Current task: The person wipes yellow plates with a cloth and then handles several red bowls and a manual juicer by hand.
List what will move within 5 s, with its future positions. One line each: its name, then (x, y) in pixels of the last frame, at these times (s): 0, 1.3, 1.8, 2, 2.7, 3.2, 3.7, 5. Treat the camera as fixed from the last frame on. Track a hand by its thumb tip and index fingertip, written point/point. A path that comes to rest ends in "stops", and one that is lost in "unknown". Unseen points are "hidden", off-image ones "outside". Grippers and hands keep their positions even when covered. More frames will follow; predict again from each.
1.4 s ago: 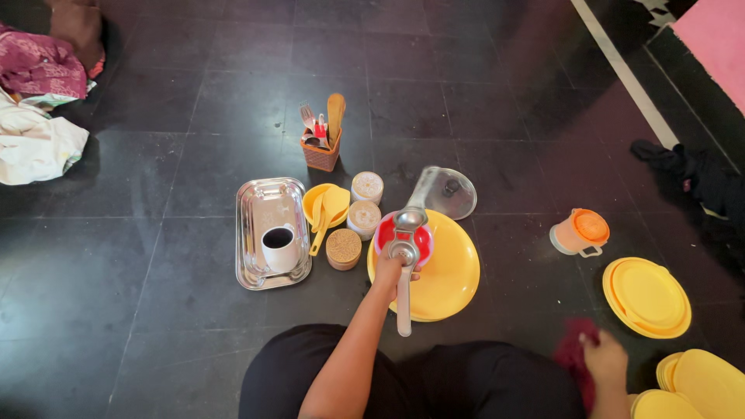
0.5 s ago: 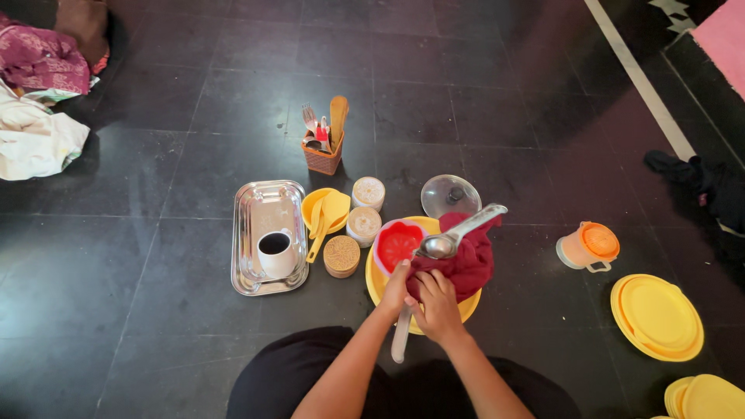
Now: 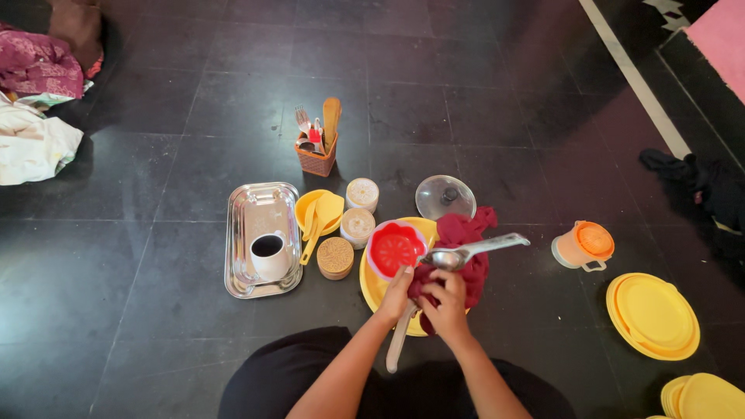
metal lemon squeezer: (435, 265) (406, 298) (404, 312) (405, 310) (401, 297) (415, 320) (400, 286) (375, 264)
maroon cloth: (464, 262) (454, 280) (459, 274) (458, 273) (456, 273) (467, 266) (456, 281) (450, 289)
left hand: (409, 269)/(420, 273) (392, 259)/(409, 260) (395, 264)/(407, 264) (396, 264)/(408, 261) (394, 262)/(407, 262) (438, 297)/(429, 284) (400, 265)/(399, 263) (385, 251)/(380, 252)
right hand: (422, 299)/(427, 292) (471, 269)/(468, 259) (407, 299)/(412, 298) (411, 302)/(415, 300) (428, 298)/(437, 272) (447, 273)/(447, 275) (407, 296)/(403, 294) (420, 283)/(415, 295)

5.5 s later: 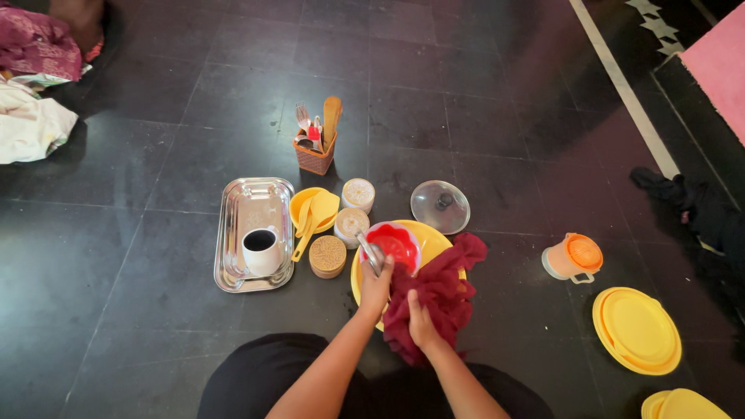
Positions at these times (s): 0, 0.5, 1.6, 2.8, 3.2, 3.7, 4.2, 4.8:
metal lemon squeezer: (371, 256) (369, 255) (371, 258) (358, 260) (358, 260) (387, 285) (406, 312) (403, 299)
left hand: (390, 258)/(383, 262) (384, 252)/(376, 254) (388, 255)/(375, 249) (358, 250)/(360, 244) (357, 251)/(355, 246) (399, 269)/(398, 287) (423, 309)/(427, 300) (396, 273)/(411, 286)
right hand: (413, 293)/(399, 291) (395, 298)/(395, 291) (403, 294)/(406, 284) (410, 294)/(410, 283) (401, 298)/(406, 287) (454, 282)/(441, 270) (449, 273)/(454, 257) (425, 277)/(429, 285)

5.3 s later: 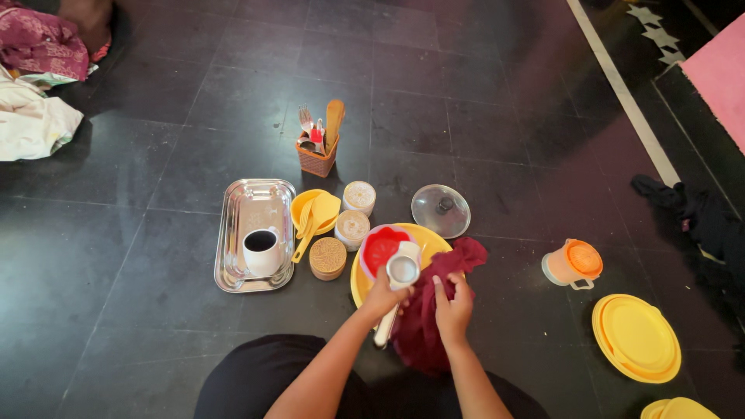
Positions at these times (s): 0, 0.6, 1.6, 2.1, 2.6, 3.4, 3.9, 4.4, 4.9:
metal lemon squeezer: (396, 291) (399, 298) (395, 281) (384, 275) (366, 268) (388, 286) (380, 321) (378, 320) (379, 305)
maroon cloth: (431, 305) (446, 300) (443, 306) (444, 312) (552, 385) (533, 367) (484, 336) stops
left hand: (409, 291)/(396, 270) (415, 300)/(402, 260) (401, 272)/(391, 257) (384, 263)/(388, 256) (367, 247)/(372, 247) (387, 271)/(384, 251) (393, 272)/(396, 267) stops
right hand: (437, 280)/(446, 277) (415, 290)/(411, 286) (470, 277)/(476, 283) (454, 310)/(463, 300) (557, 409)/(563, 410) (439, 318)/(442, 311) (390, 303)/(399, 282) (393, 307)/(394, 288) (400, 303)/(398, 290)

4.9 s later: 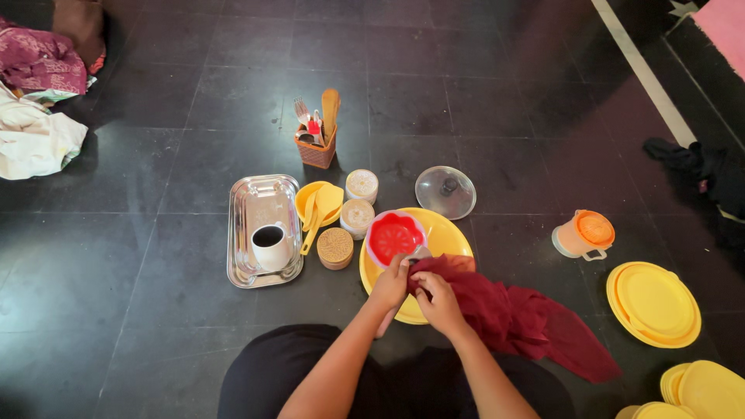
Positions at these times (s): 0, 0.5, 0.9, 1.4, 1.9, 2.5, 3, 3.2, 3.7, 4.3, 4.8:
metal lemon squeezer: (396, 293) (409, 262) (393, 309) (395, 309) (405, 284) (420, 296) (417, 289) (418, 288) (404, 287) (406, 301) (406, 307)
left hand: (404, 262)/(406, 256) (405, 261)/(404, 256) (404, 261)/(404, 255) (403, 260)/(404, 255) (407, 263)/(406, 257) (424, 293)/(429, 274) (416, 283)/(419, 270) (414, 282)/(418, 266) (405, 263)/(412, 260) (403, 260)/(410, 262) (409, 267)/(415, 269)
right hand: (417, 290)/(414, 277) (410, 300)/(410, 275) (420, 303)/(412, 271) (416, 300)/(410, 277) (428, 290)/(424, 279) (454, 260)/(444, 254) (443, 262)/(431, 263) (449, 262)/(436, 261) (446, 265)/(457, 263) (417, 280)/(426, 274) (420, 293)/(416, 290)

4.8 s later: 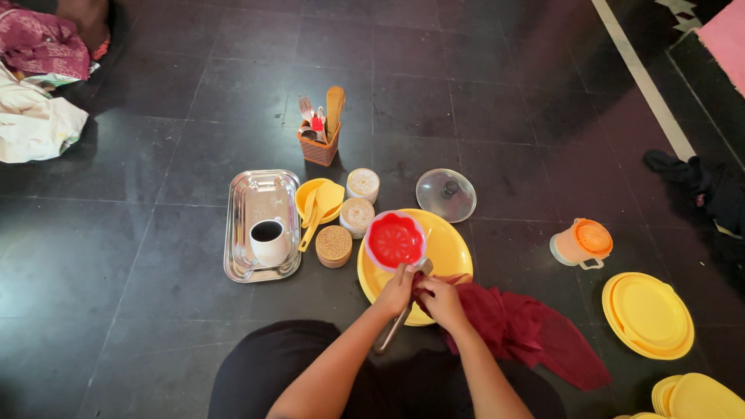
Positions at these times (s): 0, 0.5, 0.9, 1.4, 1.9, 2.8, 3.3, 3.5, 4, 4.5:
metal lemon squeezer: (403, 307) (403, 310) (401, 302) (403, 305) (408, 306) (239, 275) (248, 249) (273, 247) stops
maroon cloth: (517, 328) (519, 330) (517, 326) (514, 325) (517, 326) (504, 324) (511, 333) (511, 334) (508, 323) (470, 338)
translucent juicer jug: (574, 246) (574, 246) (574, 246) (574, 246) (574, 246) (574, 246) (574, 246) (574, 246) (574, 246) (563, 260)
orange juicer lid: (594, 237) (594, 237) (594, 237) (594, 237) (594, 237) (594, 237) (594, 237) (594, 237) (594, 237) (582, 249)
left hand: (408, 267)/(413, 270) (413, 274)/(413, 277) (403, 263)/(405, 266) (405, 265)/(409, 269) (414, 269)/(413, 270) (255, 259)/(232, 252) (259, 254)/(225, 227) (251, 230)/(216, 214) (428, 313)/(418, 281) (382, 314)/(391, 305)
right hand: (418, 294)/(414, 290) (420, 297)/(418, 295) (422, 297)/(404, 280) (412, 286)/(411, 275) (418, 284)/(419, 276) (510, 288)/(508, 280) (515, 294)/(514, 286) (505, 299)/(507, 287) (436, 318)/(430, 304) (562, 250)/(604, 238)

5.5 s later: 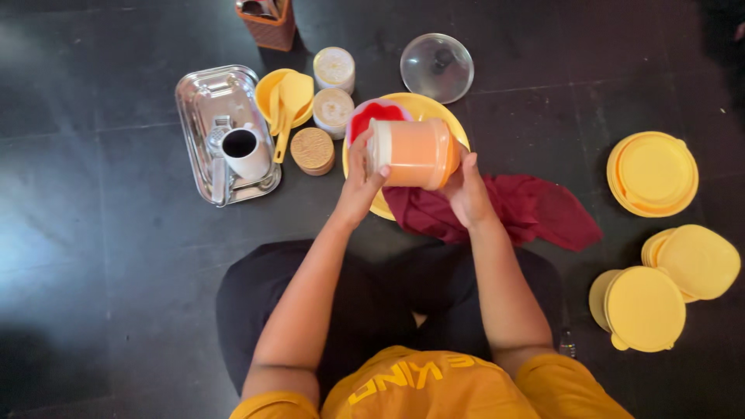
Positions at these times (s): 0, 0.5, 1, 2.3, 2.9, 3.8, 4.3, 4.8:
maroon cloth: (501, 211) (501, 211) (501, 211) (501, 211) (501, 211) (451, 182) (486, 221) (443, 217)
translucent juicer jug: (405, 154) (349, 161) (357, 164) (332, 142) (314, 125) (359, 163) (396, 204) (377, 179)
orange juicer lid: (447, 155) (435, 156) (484, 144) hidden (497, 129) stops
orange juicer reamer insert: (413, 154) (379, 154) (379, 160) (491, 124) (480, 166) (475, 174) stops
left hand: (389, 167)/(368, 127) (316, 148)/(344, 144) (315, 155)/(360, 153) (289, 153)/(339, 141) (320, 152)/(300, 142) (323, 153)/(361, 149) (377, 188)/(387, 160) (378, 193)/(368, 144)
right hand: (460, 160)/(443, 139) (436, 181)/(460, 134) (467, 145)/(482, 121) (539, 127)/(521, 115) (451, 161)/(467, 136) (472, 155)/(453, 132) (394, 193)/(385, 184) (420, 182)/(410, 168)

